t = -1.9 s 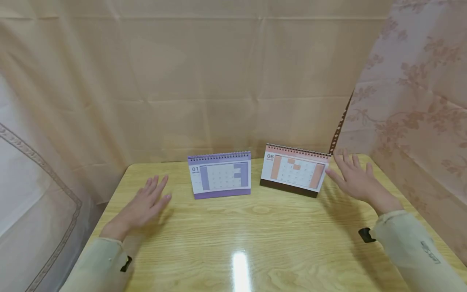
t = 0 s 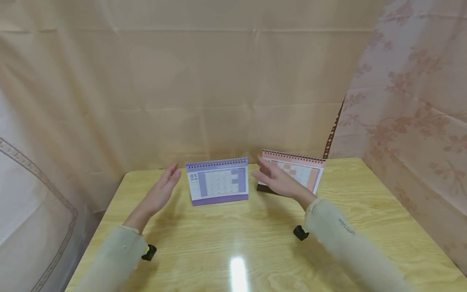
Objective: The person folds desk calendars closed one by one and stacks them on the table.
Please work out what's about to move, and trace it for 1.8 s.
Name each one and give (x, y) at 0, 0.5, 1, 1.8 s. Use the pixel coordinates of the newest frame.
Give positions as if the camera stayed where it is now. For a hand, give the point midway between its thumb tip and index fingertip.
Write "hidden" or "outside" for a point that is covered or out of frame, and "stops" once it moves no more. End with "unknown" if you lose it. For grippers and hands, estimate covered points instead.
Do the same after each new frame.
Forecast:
left hand: (178, 166) (184, 169) (188, 166) (194, 164)
right hand: (256, 163) (247, 165) (242, 159) (237, 159)

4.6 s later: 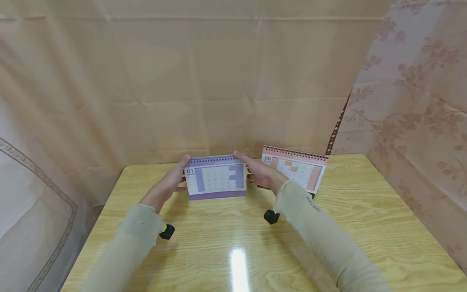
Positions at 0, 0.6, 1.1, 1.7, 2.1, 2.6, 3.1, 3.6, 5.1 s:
left hand: (192, 161) (192, 159) (191, 155) stops

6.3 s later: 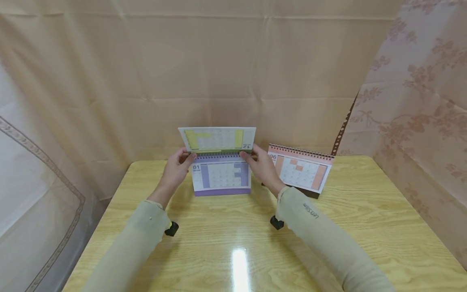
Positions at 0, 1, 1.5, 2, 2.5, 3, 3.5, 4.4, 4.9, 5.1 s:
left hand: (197, 153) (196, 153) (194, 153) (188, 150) (191, 153) (185, 155) (186, 160) (191, 173) (192, 178) (194, 178)
right hand: (241, 150) (241, 153) (242, 152) (248, 149) (251, 148) (253, 154) (253, 154) (254, 162) (252, 167) (252, 166)

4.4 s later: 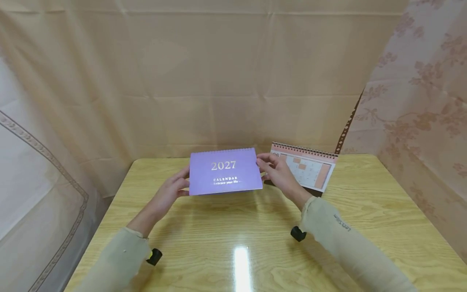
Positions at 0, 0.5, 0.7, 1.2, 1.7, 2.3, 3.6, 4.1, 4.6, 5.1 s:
left hand: (193, 171) (195, 176) (197, 177) (197, 177) (198, 179) (197, 179) (198, 180) (198, 177) (197, 178) (199, 181)
right hand: (257, 160) (255, 165) (255, 165) (255, 165) (254, 167) (254, 168) (253, 173) stops

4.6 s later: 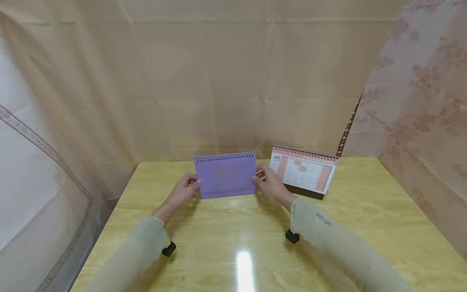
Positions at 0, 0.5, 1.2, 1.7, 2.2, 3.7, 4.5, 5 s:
purple desk calendar: (226, 175) (226, 176) (226, 175) (226, 175) (226, 173) (235, 186) (240, 191) (237, 191)
left hand: (200, 181) (201, 183) (201, 183) (202, 190) (202, 187) (206, 192) stops
right hand: (254, 176) (254, 176) (253, 176) (253, 178) (254, 178) (268, 186) (274, 189) (269, 187)

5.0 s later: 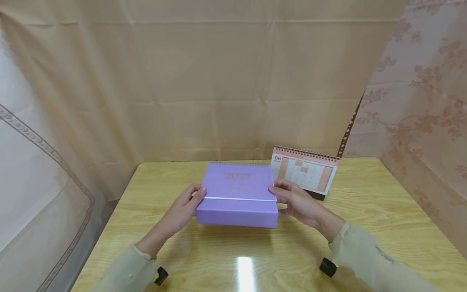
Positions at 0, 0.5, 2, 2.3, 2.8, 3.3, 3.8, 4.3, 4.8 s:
purple desk calendar: (238, 192) (234, 196) (231, 214) (232, 218) stops
left hand: (208, 190) (205, 188) (204, 202) (208, 207) (209, 207) (212, 209) (217, 214) (217, 216) (226, 222)
right hand: (270, 188) (266, 190) (258, 199) (258, 202) (256, 204) (257, 207) (257, 210) (256, 213) (249, 223)

